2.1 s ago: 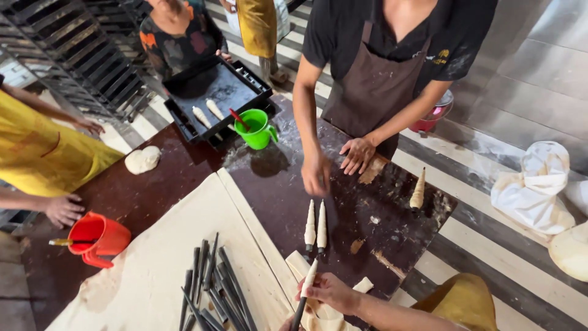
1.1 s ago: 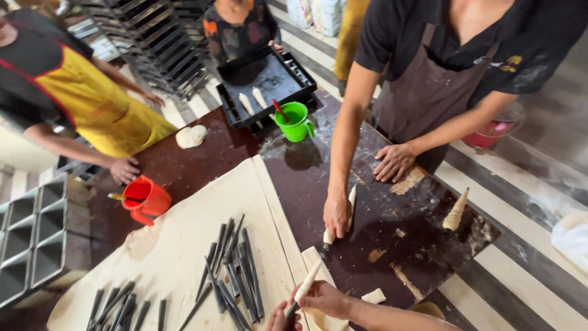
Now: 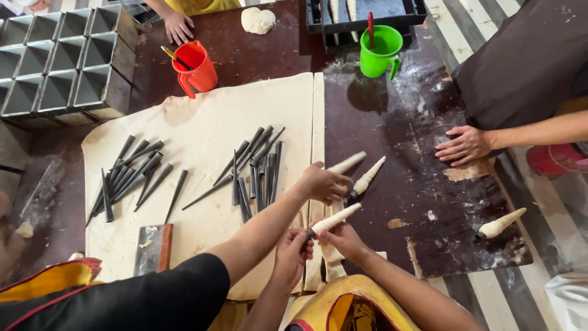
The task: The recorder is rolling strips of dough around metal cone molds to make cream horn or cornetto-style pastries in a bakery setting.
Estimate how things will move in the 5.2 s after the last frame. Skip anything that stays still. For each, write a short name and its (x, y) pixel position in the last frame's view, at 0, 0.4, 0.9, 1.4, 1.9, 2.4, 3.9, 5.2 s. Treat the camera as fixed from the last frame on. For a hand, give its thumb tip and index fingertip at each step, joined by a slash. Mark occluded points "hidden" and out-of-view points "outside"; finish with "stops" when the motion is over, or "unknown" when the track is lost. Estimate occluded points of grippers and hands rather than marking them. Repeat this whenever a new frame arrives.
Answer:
dough-wrapped metal cone: (334, 220) (337, 219) (340, 217) (338, 212) (336, 210) (335, 203) (363, 162) (371, 141)
dough strip: (332, 253) (332, 253) (332, 253) (332, 253) (332, 253) (332, 253) (332, 253) (331, 222)
left hand: (303, 235)/(306, 233) (309, 234)/(313, 233) (315, 233)/(312, 230) (311, 231)/(308, 228) (310, 230)/(306, 227) (312, 227)/(310, 226) (346, 182)/(342, 169) (286, 225)/(285, 222)
right hand: (318, 231)/(313, 226) (325, 236)/(318, 228) (324, 235)/(317, 225) (320, 231)/(312, 221) (318, 229)/(312, 218) (322, 226)/(317, 218) (347, 219)/(345, 209) (326, 224)/(321, 227)

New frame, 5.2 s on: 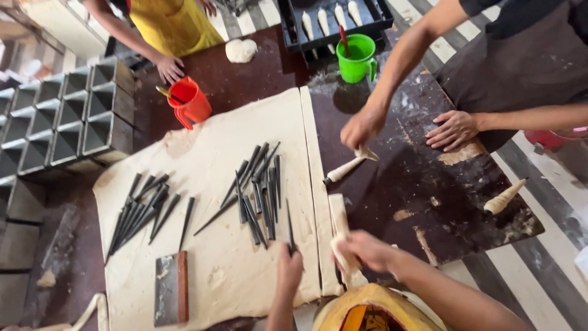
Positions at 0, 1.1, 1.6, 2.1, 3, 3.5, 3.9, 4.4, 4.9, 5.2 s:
metal cone mold: (290, 230) (333, 254) (327, 258) (327, 257) (330, 255) (337, 249) (338, 250) (341, 237) (337, 234) (342, 231)
dough strip: (342, 239) (345, 266) (344, 261) (345, 259) (346, 258) (348, 260) (349, 263) (345, 232) (342, 230) (345, 226)
left hand: (298, 250)/(296, 246) (323, 262)/(320, 253) (325, 270)/(321, 262) (316, 275)/(327, 270) (324, 277)/(320, 259) (329, 271)/(332, 260) (328, 267)/(327, 262) (330, 260)/(323, 255) (322, 255)/(319, 253) (328, 256)/(324, 249)
right hand: (337, 242)/(332, 246) (347, 243)/(341, 238) (344, 238)/(338, 236) (347, 233)/(339, 229) (343, 232)/(334, 230) (344, 238)/(333, 232) (342, 244)/(331, 235) (339, 241)/(329, 237) (334, 241)/(324, 237) (339, 240)/(329, 235)

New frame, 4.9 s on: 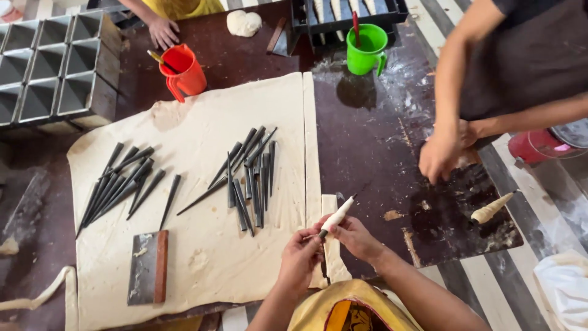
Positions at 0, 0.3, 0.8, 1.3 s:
metal cone mold: (334, 219) (339, 217) (346, 215) (338, 212)
dough strip: (337, 216) (342, 213) (349, 210) (342, 209)
right hand: (331, 226)/(320, 221) (335, 225)/(325, 219) (344, 229)/(331, 224) (329, 225)/(320, 215)

